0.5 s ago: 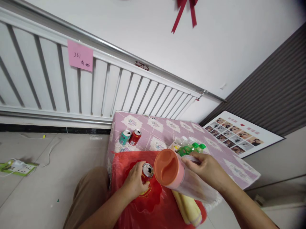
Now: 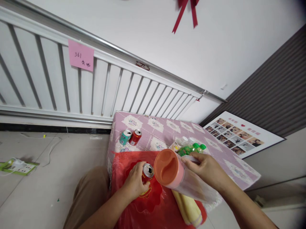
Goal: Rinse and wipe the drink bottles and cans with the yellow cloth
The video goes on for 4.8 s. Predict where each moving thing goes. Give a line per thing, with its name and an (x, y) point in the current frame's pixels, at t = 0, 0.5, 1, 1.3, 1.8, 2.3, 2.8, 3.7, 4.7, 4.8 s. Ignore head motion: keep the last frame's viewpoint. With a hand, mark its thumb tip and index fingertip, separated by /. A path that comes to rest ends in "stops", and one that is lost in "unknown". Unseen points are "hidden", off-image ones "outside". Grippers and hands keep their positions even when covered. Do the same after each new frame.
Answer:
clear pitcher with orange lid: (184, 178) (183, 178) (184, 177) (184, 177) (183, 177) (183, 177) (182, 177) (180, 178) (187, 157) (186, 151)
right hand: (183, 159)/(189, 166) (182, 158)/(189, 166) (182, 158)/(191, 166) (182, 157)/(191, 166) (181, 157)/(188, 165) (181, 157)/(188, 165) (180, 157)/(188, 165) (180, 159)/(188, 168) (209, 150)/(206, 162) (207, 148)/(204, 159)

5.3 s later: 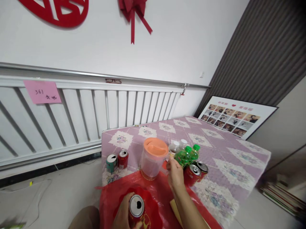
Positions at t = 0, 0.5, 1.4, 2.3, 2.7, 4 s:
folded yellow cloth: (178, 213) (178, 213) (189, 225) outside outside outside
left hand: (132, 222)/(132, 194) (132, 221)/(132, 195) (135, 219)/(131, 196) (136, 223)/(132, 194) (134, 219)/(128, 195) (128, 219)/(139, 192)
right hand: (171, 156)/(171, 167) (169, 163)/(164, 167) (193, 218)/(194, 205) (192, 226)/(188, 208) (173, 215)/(171, 200) (159, 220)/(159, 201)

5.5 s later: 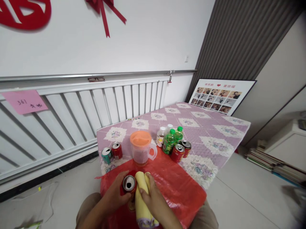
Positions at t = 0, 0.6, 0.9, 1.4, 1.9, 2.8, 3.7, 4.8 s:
right hand: (143, 189)/(147, 173) (141, 191)/(141, 176) (143, 186)/(143, 172) (143, 187)/(143, 173) (143, 189)/(143, 175) (142, 187)/(142, 173) (143, 188)/(143, 174) (142, 190)/(140, 176)

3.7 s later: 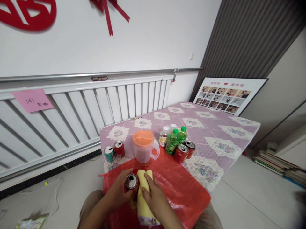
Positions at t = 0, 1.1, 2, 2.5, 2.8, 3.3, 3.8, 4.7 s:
folded yellow cloth: (145, 197) (144, 197) (143, 193) (143, 191) (143, 197) (143, 196) (142, 192) (143, 198)
left hand: (128, 190)/(133, 170) (127, 191)/(136, 175) (131, 188)/(130, 171) (126, 190)/(131, 167) (125, 192)/(131, 166) (129, 187)/(127, 167) (131, 187)/(128, 168) (128, 190)/(131, 168)

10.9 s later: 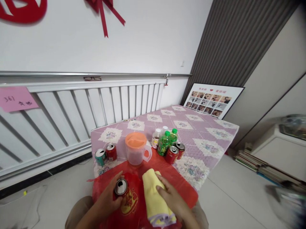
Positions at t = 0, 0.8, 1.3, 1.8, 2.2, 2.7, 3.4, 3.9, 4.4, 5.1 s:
red drink can: (121, 190) (120, 191) (120, 190) (120, 191) (121, 190) (121, 190) (123, 194) (144, 187) (167, 171) (181, 167)
folded yellow cloth: (157, 198) (163, 197) (165, 197) (163, 197) (162, 195) (165, 193) (168, 197) stops
left hand: (117, 198)/(123, 172) (116, 198)/(122, 174) (115, 198)/(121, 175) (116, 198)/(121, 174) (117, 198)/(122, 172) (119, 199)/(119, 173) (117, 204)/(117, 178) (139, 198)/(132, 170) (168, 186)/(165, 164) (184, 178)/(178, 164)
right hand: (156, 185)/(153, 173) (168, 188)/(170, 179) (164, 192)/(165, 180) (168, 194)/(171, 182) (168, 190)/(166, 181) (155, 192)/(156, 178) (122, 209)/(124, 182) (143, 200)/(142, 176) (171, 176)/(170, 158) (195, 174)/(187, 161)

